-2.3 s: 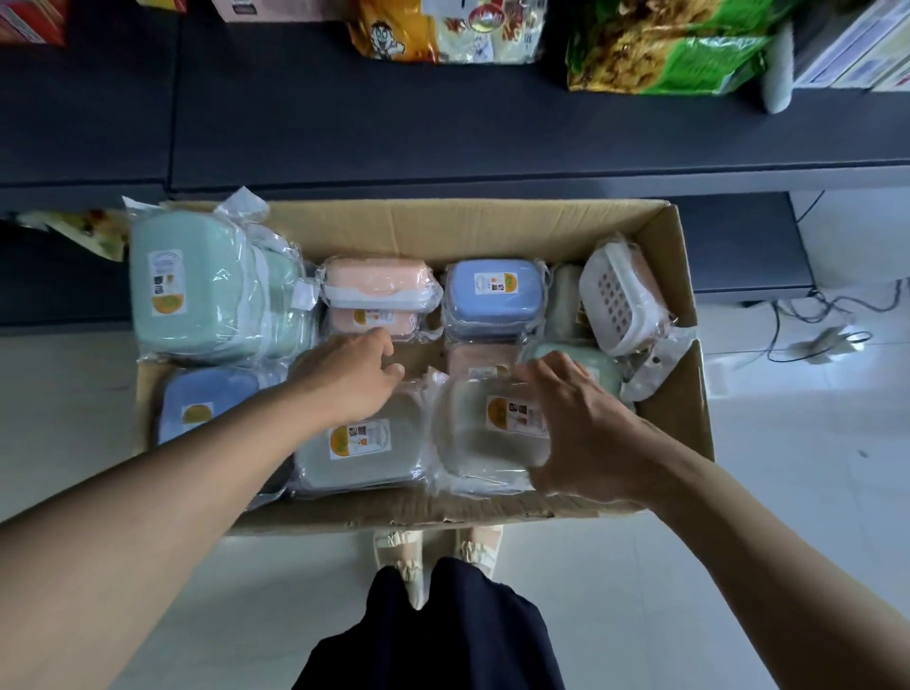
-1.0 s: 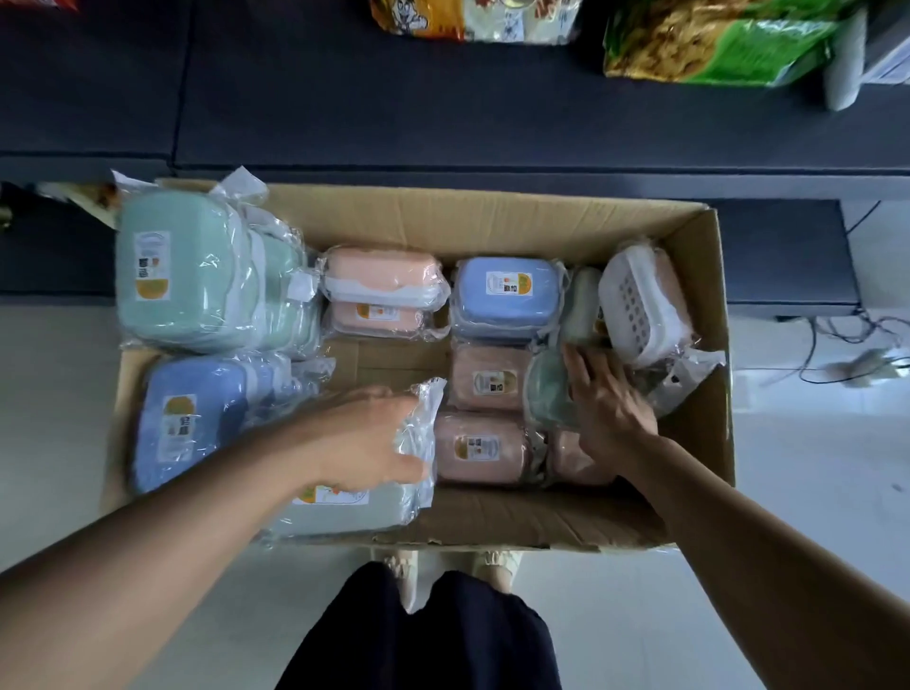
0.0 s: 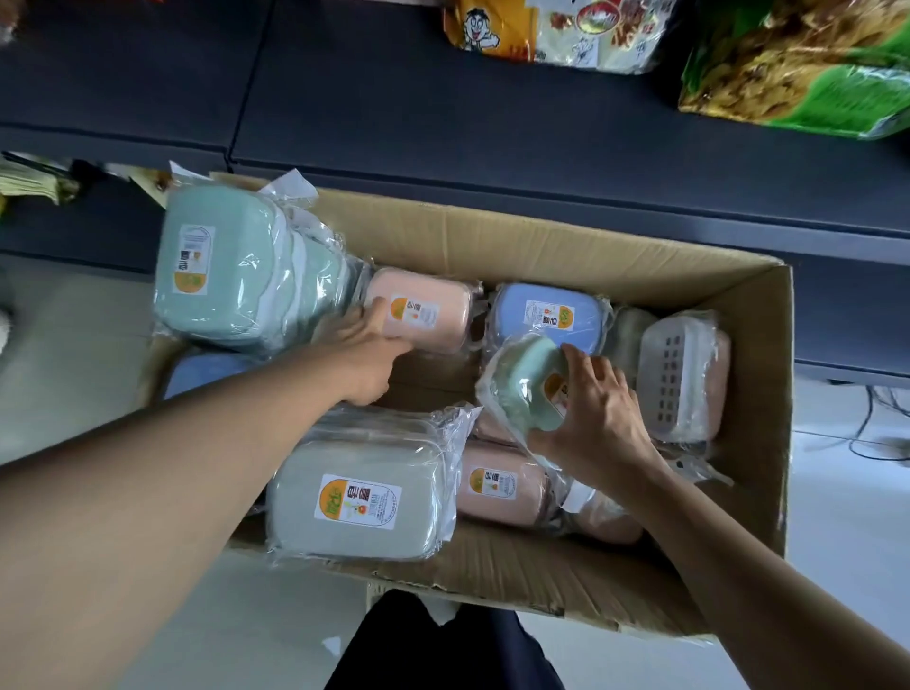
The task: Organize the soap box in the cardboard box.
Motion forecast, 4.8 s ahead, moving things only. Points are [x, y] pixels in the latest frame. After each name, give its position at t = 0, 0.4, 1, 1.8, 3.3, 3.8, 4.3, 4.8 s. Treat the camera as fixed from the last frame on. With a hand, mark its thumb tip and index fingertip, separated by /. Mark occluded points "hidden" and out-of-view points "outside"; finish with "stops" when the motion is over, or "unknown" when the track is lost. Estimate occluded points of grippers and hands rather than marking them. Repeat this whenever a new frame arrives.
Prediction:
green wrapped soap box: [533, 387] [529, 372] [470, 314] [218, 212] [195, 204] stops
pink wrapped soap box with slotted base: [682, 378] [682, 378] [682, 378] [682, 378] [682, 378] [695, 371] [634, 380] [648, 475]
left hand: [378, 369]/[416, 340] [376, 287]/[403, 249] [277, 226]/[297, 182] [150, 261]/[89, 182] [431, 381]/[433, 329] [481, 363]/[490, 316] [518, 356]/[533, 307] [515, 371]/[531, 323]
right hand: [525, 428]/[558, 342] [513, 413]/[549, 325] [479, 370]/[482, 241] [252, 215]/[110, 130] [572, 453]/[550, 389] [662, 434]/[675, 384] [610, 380]/[664, 371] [608, 451]/[676, 402]

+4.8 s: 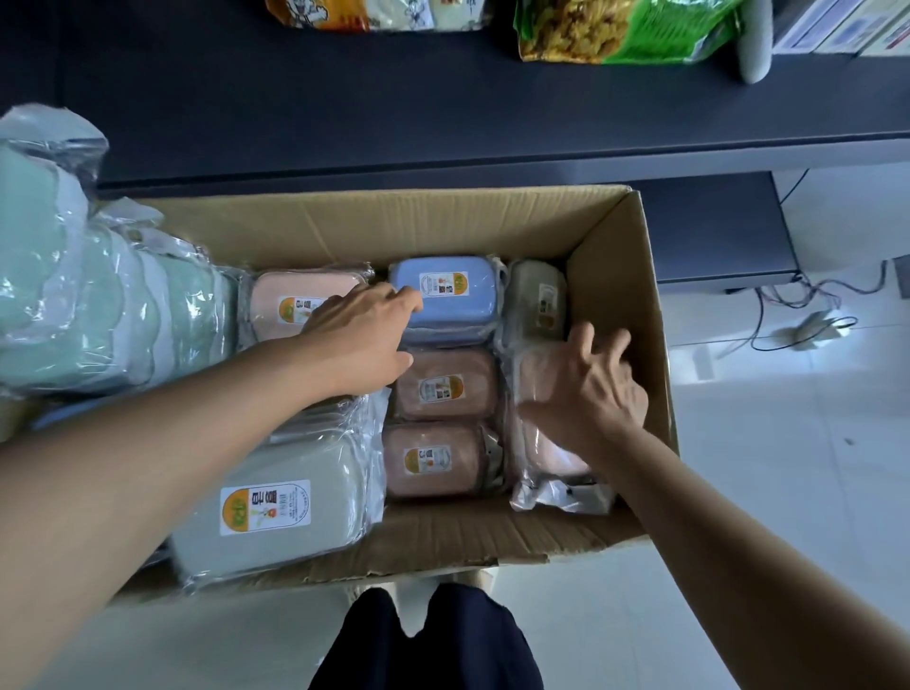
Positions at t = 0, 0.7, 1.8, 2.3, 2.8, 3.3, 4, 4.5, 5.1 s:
pink wrapped soap box: [304, 304] [304, 304] [304, 304] [304, 304] [304, 304] [312, 324] [304, 313] [380, 311] [547, 383]
pink wrapped soap box with slotted base: [557, 413] [565, 437] [565, 437] [565, 437] [565, 437] [565, 437] [565, 437] [565, 437] hidden
pink wrapped soap box: [445, 384] [445, 384] [445, 384] [445, 384] [445, 384] [442, 383] [466, 356] [580, 327] [598, 457]
left hand: [413, 345]/[420, 295] [297, 345]/[311, 272] [511, 411]/[533, 351] [440, 341]/[442, 286] [306, 340]/[312, 285] [306, 354]/[316, 284] [304, 351]/[309, 273] [368, 349]/[399, 254] [472, 371]/[594, 325]
right hand: [521, 400]/[572, 339] [485, 356]/[511, 319] [649, 305]/[626, 273] [551, 314]/[537, 290] [449, 377]/[433, 357] [461, 408]/[450, 370] [456, 381]/[482, 316] [548, 330]/[630, 254] [648, 411]/[677, 393]

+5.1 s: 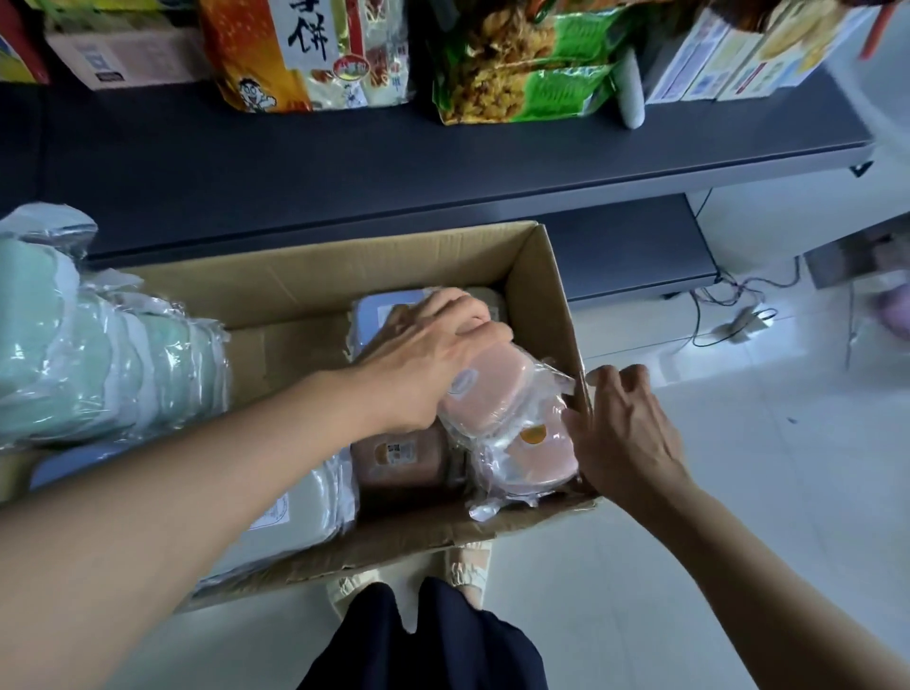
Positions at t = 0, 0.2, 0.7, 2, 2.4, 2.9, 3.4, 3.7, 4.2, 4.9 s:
grey wrapped soap box: [486, 302] [486, 302] [486, 302] [486, 302] [486, 302] [486, 302] [486, 302] [486, 302] [476, 329] [475, 340]
pink wrapped soap box: [476, 384] [538, 415] [530, 408] [555, 415] [555, 415] hidden hidden hidden hidden hidden
pink wrapped soap box: [401, 455] [401, 455] [401, 455] [418, 443] [457, 410] [574, 425] [591, 418] [595, 401] stops
blue wrapped soap box: [390, 316] [390, 316] [390, 316] [390, 316] [390, 316] [390, 316] [390, 316] [390, 316] [394, 341] [317, 349]
left hand: [416, 382]/[509, 334] [502, 398]/[590, 381] [409, 392]/[434, 343] [465, 415]/[385, 405] [518, 383]/[409, 350] [610, 405]/[523, 354] [587, 376]/[527, 360] [466, 341]/[427, 315] [387, 360]/[383, 301] [316, 377]/[306, 320]
right hand: [564, 400]/[589, 383] [638, 398]/[614, 353] [497, 401]/[495, 329] [523, 424]/[527, 339] [563, 406]/[555, 330] [586, 359]/[568, 348] [575, 302]/[545, 292] [534, 275]/[495, 271] [493, 316]/[448, 299] [468, 335]/[429, 327]

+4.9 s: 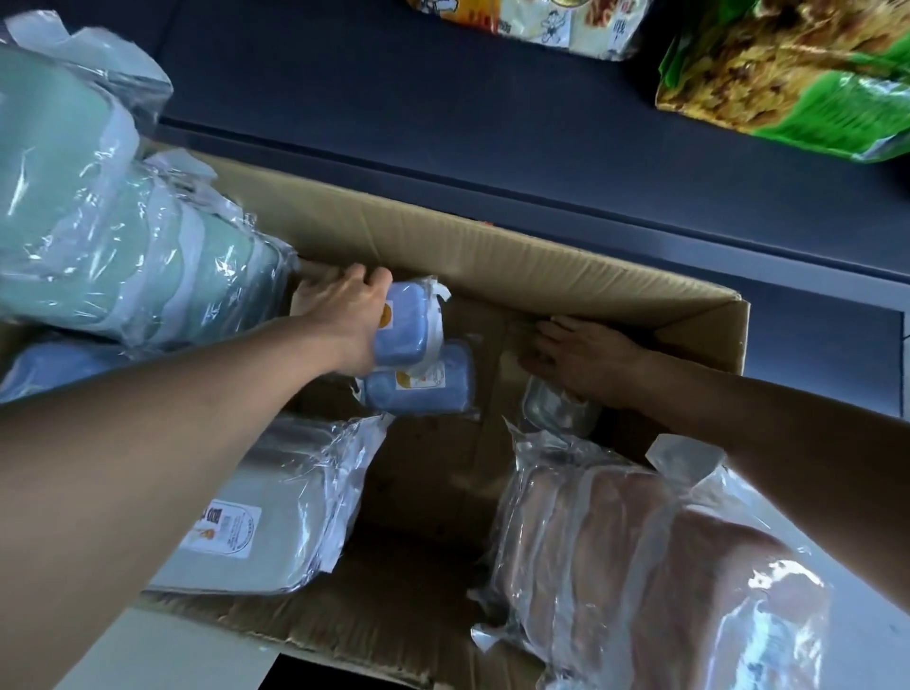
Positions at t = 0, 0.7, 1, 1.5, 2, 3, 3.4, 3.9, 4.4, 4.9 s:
grey wrapped soap box: [563, 387] [545, 377] [558, 363] [474, 304] [180, 524] [226, 557] [226, 557] [203, 576] [213, 567] [221, 559]
blue wrapped soap box: [381, 322] [408, 352] [412, 353] [378, 336] [393, 323] [393, 323] [393, 323] [393, 323] [393, 323] [378, 331]
left hand: [365, 359]/[381, 288] [385, 392]/[410, 306] [403, 397]/[419, 301] [308, 294]/[330, 260] [121, 334]/[145, 314] [321, 335]/[326, 303] [165, 485]/[247, 342] [86, 682]/[224, 450] [92, 669]/[231, 448] [100, 663]/[233, 452]
right hand: [558, 380]/[515, 348] [583, 406]/[539, 319] [595, 407]/[565, 314] [477, 379]/[492, 246] [83, 674]/[180, 467] [440, 364]/[456, 344] [387, 421]/[379, 419] [409, 380]/[446, 361] [422, 374]/[429, 298] [424, 347]/[394, 308]

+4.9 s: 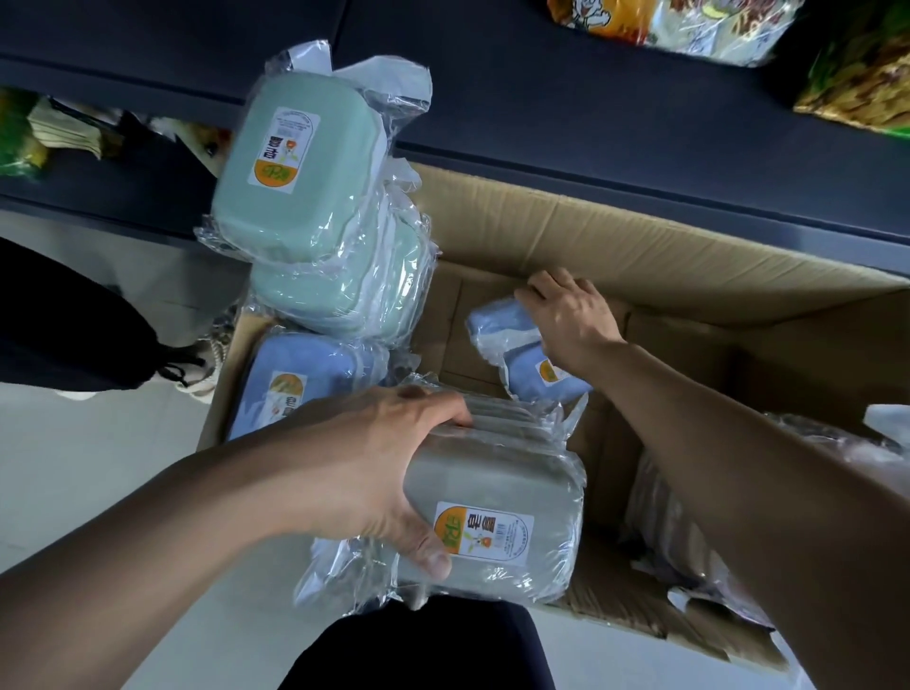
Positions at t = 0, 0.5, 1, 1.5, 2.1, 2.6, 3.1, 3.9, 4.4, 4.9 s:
grey wrapped soap box: [483, 521] [483, 516] [476, 509] [472, 493] [474, 491] [474, 467] [458, 470] [470, 496] [475, 493] [482, 513]
blue wrapped soap box: [519, 324] [567, 373] [586, 430] [600, 476] [611, 488] [603, 492] stops
blue wrapped soap box: [549, 373] [573, 433] [582, 477] hidden hidden hidden hidden hidden hidden hidden
left hand: [458, 598]/[489, 426] [459, 590]/[490, 420] [450, 580]/[485, 416] [444, 562]/[477, 415] [451, 560]/[483, 409] [448, 517]/[439, 382] [440, 510]/[453, 389] [443, 601]/[529, 446] [457, 488]/[402, 327] [463, 507]/[439, 373]
right hand: [565, 338]/[532, 302] [547, 380]/[577, 331] [548, 441]/[576, 356] [576, 436]/[575, 399] [599, 461]/[593, 405] [561, 401]/[537, 423] [549, 401]/[532, 372] [568, 402]/[543, 404] [523, 405]/[515, 386] [548, 427]/[515, 382]

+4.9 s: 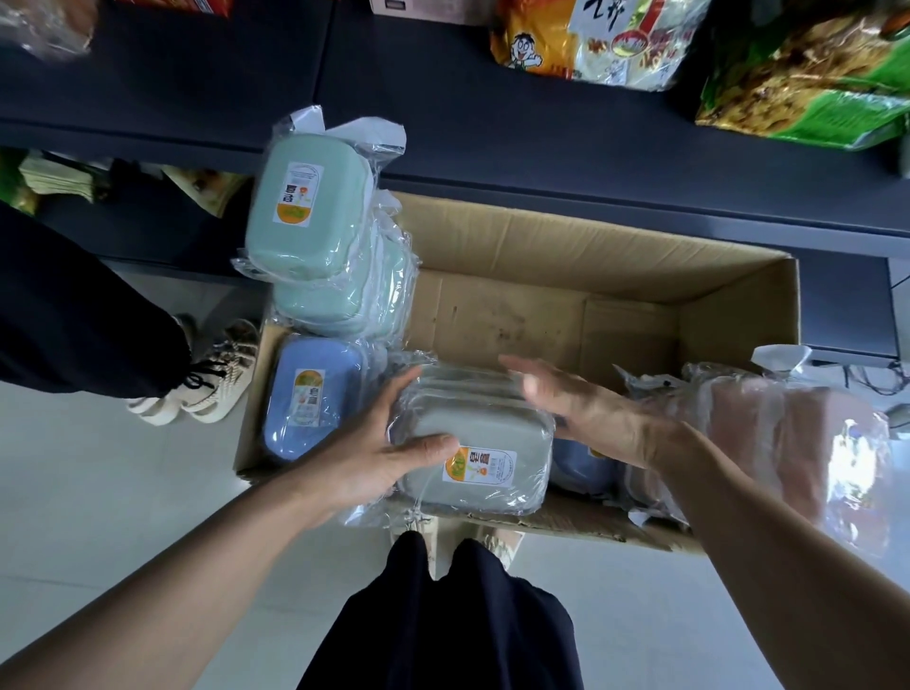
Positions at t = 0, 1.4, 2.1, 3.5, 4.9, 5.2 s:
grey wrapped soap box: [475, 458] [566, 323] [589, 298] stops
grey wrapped soap box with slotted base: hidden hidden [471, 330] [455, 436] [461, 429] [532, 380]
left hand: [459, 443]/[432, 355] [579, 318]/[535, 322] [523, 300]/[498, 288] [470, 439]/[479, 383] [456, 466]/[465, 363] [525, 429]/[510, 270]
right hand: [514, 378]/[492, 358] [577, 317]/[616, 298] [614, 305]/[641, 267] [526, 384]/[506, 369] [441, 355]/[449, 371] [530, 289]/[516, 322]

